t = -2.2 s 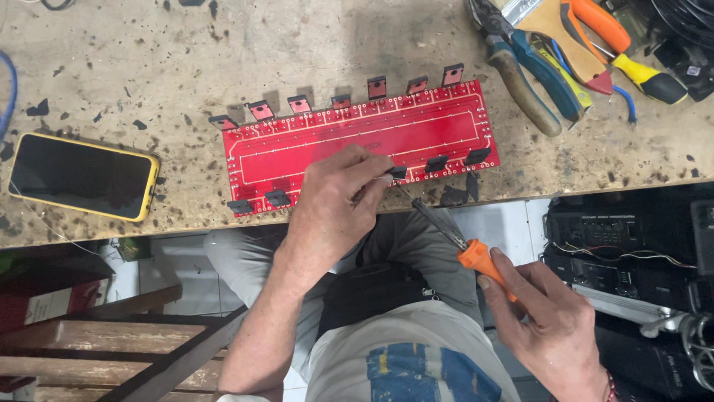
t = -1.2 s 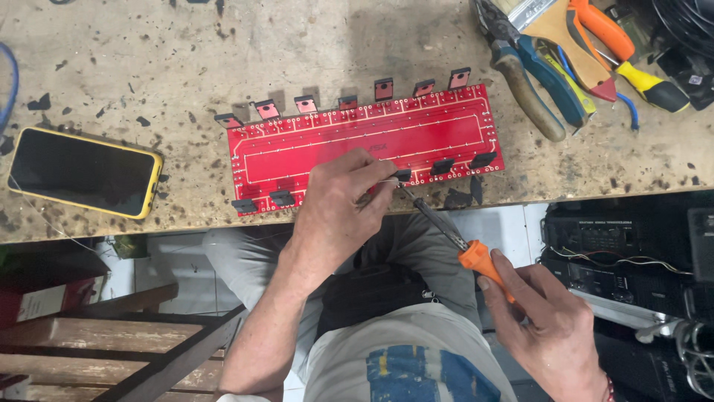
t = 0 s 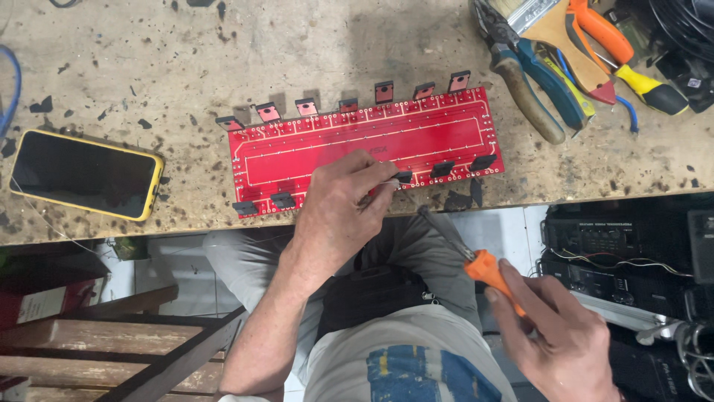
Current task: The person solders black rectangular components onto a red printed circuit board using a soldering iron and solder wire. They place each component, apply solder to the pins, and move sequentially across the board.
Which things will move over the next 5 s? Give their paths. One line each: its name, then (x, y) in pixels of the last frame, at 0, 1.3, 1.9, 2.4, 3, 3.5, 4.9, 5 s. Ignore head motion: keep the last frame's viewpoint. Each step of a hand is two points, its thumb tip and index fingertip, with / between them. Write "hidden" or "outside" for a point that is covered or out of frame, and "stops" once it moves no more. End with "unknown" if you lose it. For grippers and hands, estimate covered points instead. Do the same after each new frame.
orange-handled soldering iron: (480, 264) (536, 248) (534, 247) (537, 254) (504, 257) stops
short piece of solder wire: (389, 181) (391, 181) (393, 178) (388, 178) (440, 170) stops
left hand: (392, 180)/(398, 178) (394, 180)/(401, 173) (398, 179)/(399, 171) (402, 181)/(393, 159) (437, 175)/(453, 158) stops
right hand: (494, 300)/(501, 273) (541, 275)/(559, 256) (538, 275)/(556, 257) (543, 282)/(563, 262) (519, 288)/(526, 264) stops

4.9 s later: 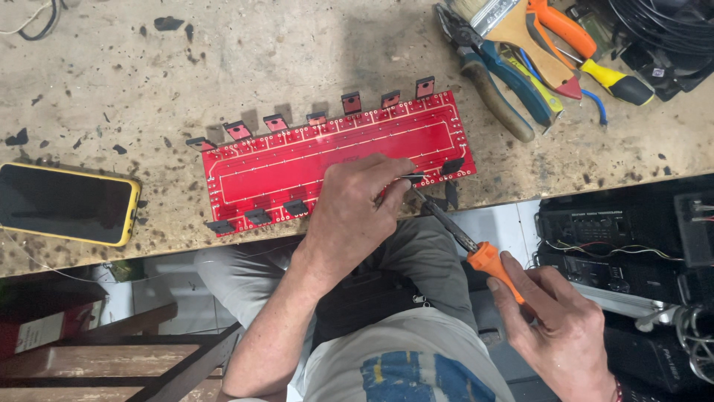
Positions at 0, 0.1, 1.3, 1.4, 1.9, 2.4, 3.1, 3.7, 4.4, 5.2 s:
orange-handled soldering iron: (482, 256) (482, 256) (507, 261) (507, 261) (525, 262) (517, 253) (515, 253) (515, 252) (516, 253) (549, 252)
short piece of solder wire: (407, 176) (407, 177) (409, 175) (409, 175) (409, 167) (453, 159) (459, 159) stops
left hand: (407, 182)/(414, 168) (407, 182)/(415, 168) (408, 180)/(415, 166) (408, 181)/(415, 166) (414, 172)/(414, 158) (446, 172)/(454, 164) (445, 165)/(443, 174) (450, 169)/(448, 176) (449, 166)/(452, 172) (449, 167)/(455, 166)
right hand: (500, 287)/(503, 262) (500, 288)/(503, 262) (521, 290)/(529, 266) (521, 290)/(531, 266) (534, 293)/(547, 267) (531, 284)/(538, 263) (528, 286)/(538, 262) (529, 285)/(538, 261) (529, 285)/(540, 261) (562, 284)/(580, 257)

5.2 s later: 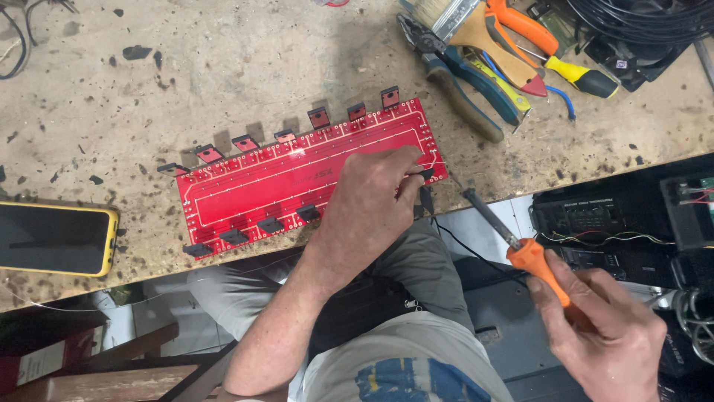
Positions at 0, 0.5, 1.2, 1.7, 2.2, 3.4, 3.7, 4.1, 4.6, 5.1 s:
orange-handled soldering iron: (523, 252) (532, 245) (547, 241) (446, 280) (487, 266) (421, 281) stops
short piece of solder wire: (425, 170) (425, 169) (393, 166) (357, 196) (327, 221) (319, 211) (319, 209) (320, 208) stops
left hand: (415, 177)/(419, 176) (416, 177)/(420, 175) (402, 177)/(392, 156) (388, 347)/(394, 329) (331, 218)/(325, 188) (331, 209)/(328, 193) (329, 209)/(327, 194) (328, 208)/(328, 194) (328, 208)/(327, 194) (331, 210)/(327, 200)
right hand: (538, 284)/(554, 256) (543, 270)/(556, 248) (556, 270)/(576, 247) (416, 312)/(412, 290) (445, 286)/(441, 272) (433, 312)/(437, 278) (432, 309)/(433, 274) (433, 308)/(436, 274) (437, 304)/(440, 274) (438, 304)/(440, 274)

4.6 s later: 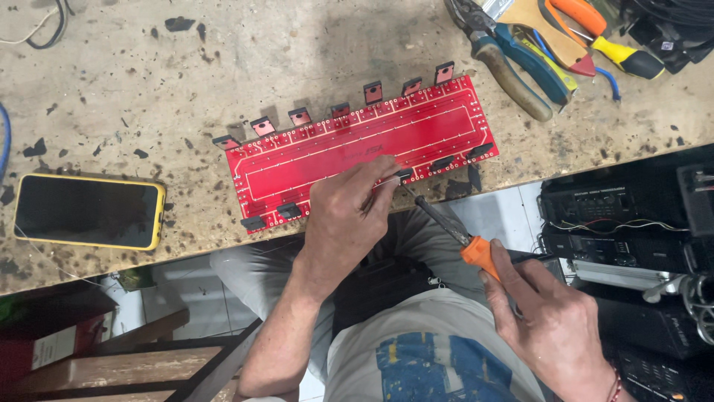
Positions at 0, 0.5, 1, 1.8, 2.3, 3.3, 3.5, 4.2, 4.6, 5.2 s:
orange-handled soldering iron: (475, 250) (477, 250) (477, 250) (495, 261) (493, 258) (499, 258) (496, 251) (483, 254) (486, 227) (507, 216)
short piece of solder wire: (387, 180) (392, 179) (392, 180) (393, 179) (393, 178) (343, 188) hidden hidden hidden (357, 194)
left hand: (393, 179)/(397, 164) (396, 181)/(396, 170) (395, 181)/(395, 170) (395, 180)/(395, 167) (395, 180)/(395, 167) (357, 187)/(342, 161) (341, 203)/(318, 167) (341, 196)/(326, 168) (373, 242)/(364, 221) (362, 191)/(364, 172)
right hand: (489, 277)/(494, 247) (491, 276)/(496, 247) (491, 275)/(495, 246) (510, 292)/(508, 261) (511, 288)/(508, 256) (515, 288)/(517, 255) (510, 284)/(514, 252) (496, 284)/(498, 262) (459, 251)/(461, 224) (479, 241)/(476, 225)

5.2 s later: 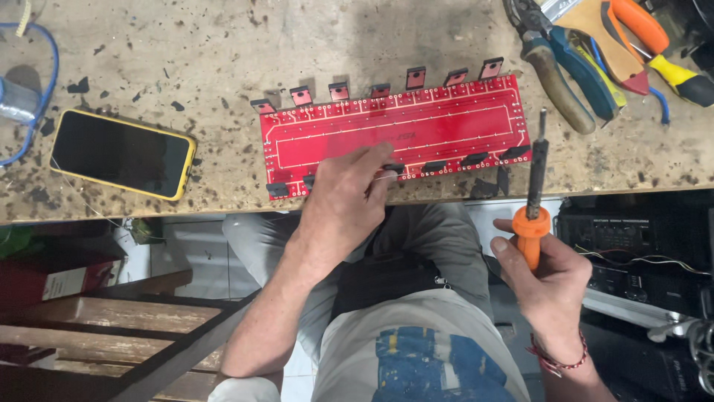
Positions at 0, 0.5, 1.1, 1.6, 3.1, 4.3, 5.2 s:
orange-handled soldering iron: (531, 221) (537, 228) (529, 238) (457, 216) (432, 214) (437, 210) (482, 266)
short piece of solder wire: (384, 175) (384, 163) (381, 162) (381, 163) (381, 167) (382, 163) (409, 281)
left hand: (389, 174)/(395, 154) (390, 165)/(385, 140) (388, 165)/(394, 153) (392, 169)/(392, 162) (383, 168)/(397, 166) (385, 167)/(395, 161) (406, 279)/(406, 266)
right hand: (497, 242)/(497, 226) (504, 248)/(505, 240) (499, 257)/(502, 246) (400, 230)/(397, 194) (381, 230)/(389, 190) (387, 235)/(392, 188) (422, 285)/(418, 260)

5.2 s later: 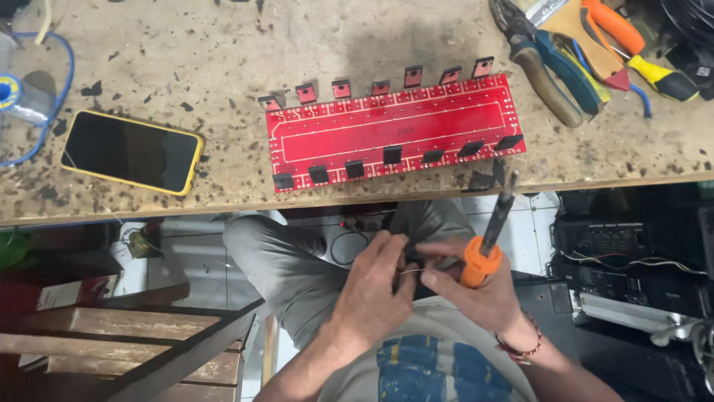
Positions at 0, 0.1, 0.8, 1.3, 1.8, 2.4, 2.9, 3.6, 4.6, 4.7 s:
orange-handled soldering iron: (483, 254) (491, 256) (561, 190) (555, 196) (555, 198) (489, 212) (470, 193) (470, 188) (508, 206) (509, 211)
short piece of solder wire: (413, 270) (419, 268) (392, 154) (393, 170) (390, 157) (372, 169) (385, 152) (381, 148) hidden hidden
left hand: (409, 268)/(409, 256) (414, 273)/(414, 260) (399, 163)/(404, 134) (398, 169)/(407, 157) (395, 162)/(401, 142) (380, 164)/(381, 134) (388, 157)/(386, 128) (386, 156)/(385, 128) (358, 183)/(338, 149) (382, 224)/(381, 208)
right hand: (425, 274)/(421, 251) (432, 270)/(427, 259) (480, 194)/(480, 185) (479, 201)/(478, 190) (478, 203)/(478, 191) (431, 217)/(431, 196) (407, 207)/(415, 180) (406, 204)/(413, 176) (436, 227)/(443, 184) (431, 232)/(433, 199)

